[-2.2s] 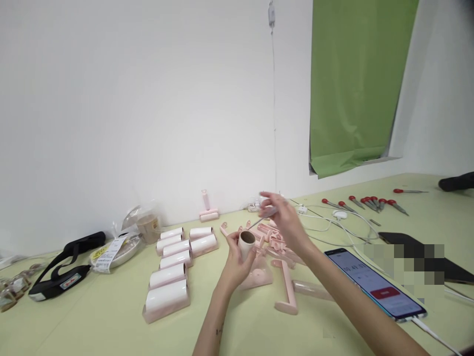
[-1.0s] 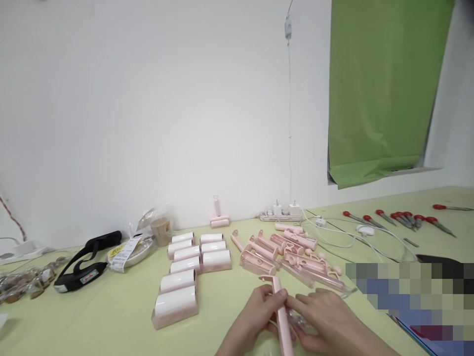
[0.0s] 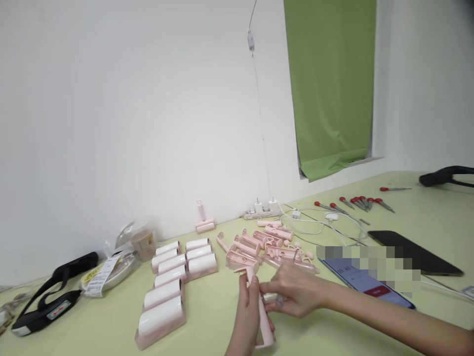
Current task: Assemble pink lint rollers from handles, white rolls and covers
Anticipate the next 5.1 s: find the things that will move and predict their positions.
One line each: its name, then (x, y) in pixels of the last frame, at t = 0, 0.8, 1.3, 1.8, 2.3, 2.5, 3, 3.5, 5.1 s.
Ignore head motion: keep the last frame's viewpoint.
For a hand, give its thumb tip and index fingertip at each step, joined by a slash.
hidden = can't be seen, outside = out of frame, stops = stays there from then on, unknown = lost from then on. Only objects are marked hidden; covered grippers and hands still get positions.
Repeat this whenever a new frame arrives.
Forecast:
pink roller frame: (261, 309) (243, 267) hidden hidden hidden hidden hidden hidden hidden
clear roller handle: (280, 300) (307, 257) (282, 274) (258, 308) (268, 319) (263, 292) hidden hidden hidden
left hand: (256, 275)/(253, 274) (250, 282)/(244, 273) (267, 264)/(273, 262) (264, 286)/(263, 288) (273, 291)/(275, 300) (267, 260)/(276, 277) (266, 252)/(258, 244) (281, 288)/(272, 258) unknown
right hand: (270, 308)/(264, 300) (301, 261)/(294, 251) (299, 279)/(277, 283) (277, 244)/(291, 265) (260, 254)/(261, 269) (261, 238)/(267, 257) (265, 214)/(270, 226) (264, 212)/(269, 224) (202, 212)/(205, 213)

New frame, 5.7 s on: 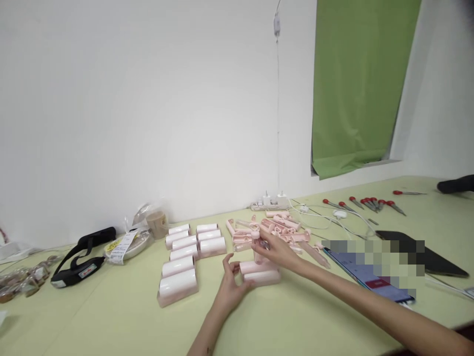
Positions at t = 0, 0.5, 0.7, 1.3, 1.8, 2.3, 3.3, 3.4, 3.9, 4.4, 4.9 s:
slim metal pry tool: (375, 250) (375, 250) (375, 250) (299, 286) (296, 296) (297, 261) (292, 253) (290, 252) (296, 235) (376, 253) (376, 253)
white lint roll: (261, 277) (239, 285) (240, 292) (251, 299) (253, 298) (252, 251) (248, 261) (249, 262) (260, 242) (273, 214) (250, 224)
clear pink roller cover: (262, 282) (234, 284) (237, 285) (254, 260) stops
pink roller frame: (259, 266) (247, 281) (250, 289) (263, 302) (263, 304) (276, 257) (269, 259) stops
clear roller handle: (257, 247) (279, 280) (285, 290) (280, 302) (288, 308) (300, 250) hidden hidden (297, 261) stops
pink heart-shaped handle cap: (256, 234) (300, 282) (314, 296) hidden hidden hidden hidden hidden (312, 272) stops
left hand: (252, 282)/(235, 256) (238, 249)/(248, 258) (249, 261)/(249, 266) (264, 276)/(259, 271) (267, 277)/(262, 274) (255, 233)/(248, 234) (248, 236)/(253, 244) (248, 237)/(253, 246) (264, 224)/(264, 232) (279, 218)/(273, 207) (258, 231)/(251, 218)
right hand: (254, 245)/(260, 247) (287, 282)/(269, 267) (307, 246)/(290, 238) (282, 281)/(274, 289) (283, 292)/(267, 283) (292, 258)/(279, 256) (279, 244)/(275, 249) (279, 245)/(274, 250) (289, 228)/(286, 229) (276, 199)/(272, 200) (280, 232)/(275, 232)

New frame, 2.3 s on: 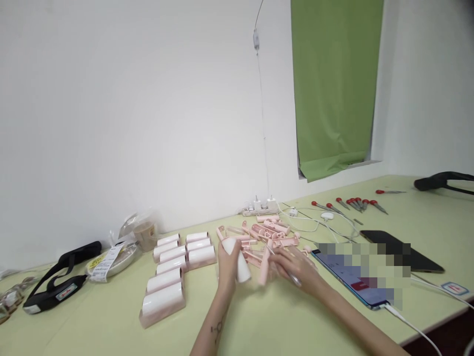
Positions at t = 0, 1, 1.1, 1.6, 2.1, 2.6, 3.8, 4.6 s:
slim metal pry tool: (286, 268) (279, 259) (278, 259) (284, 241) (360, 255) stops
white lint roll: (238, 261) (235, 272) (236, 273) (248, 250) (260, 221) (237, 232) (223, 287) (224, 286)
clear pink roller cover: (237, 271) (237, 271) (237, 271) (237, 271) (237, 271) (237, 271) (224, 297) (225, 294)
clear roller handle: (285, 257) hidden hidden (283, 269) stops
left hand: (241, 242)/(235, 243) (235, 245)/(241, 252) (235, 246)/(240, 255) (252, 232)/(251, 239) (265, 225)/(260, 213) (244, 239)/(238, 226) (230, 289)/(230, 278) (229, 289)/(230, 274)
right hand: (278, 266)/(266, 264) (264, 252)/(260, 257) (263, 253)/(260, 258) (274, 235)/(272, 236) (261, 206)/(258, 207) (266, 239)/(261, 239) (250, 238)/(254, 238) (251, 237)/(253, 234)

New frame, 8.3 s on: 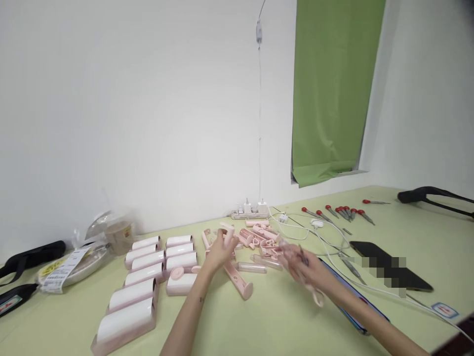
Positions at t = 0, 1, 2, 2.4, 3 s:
pink roller frame: (237, 279) (218, 284) (218, 284) (218, 284) (237, 296)
clear roller handle: (298, 274) (252, 273) (259, 285) (260, 293) (260, 293)
pink heart-shaped handle cap: (318, 296) (262, 254) hidden hidden hidden
left hand: (238, 236)/(235, 238) (255, 258)/(257, 263) (261, 283)/(250, 287) (246, 257)/(248, 249) (255, 320)/(229, 276)
right hand: (281, 254)/(273, 255) (270, 254)/(269, 256) (252, 260)/(269, 275) (259, 235)/(258, 232) (257, 222)/(257, 219)

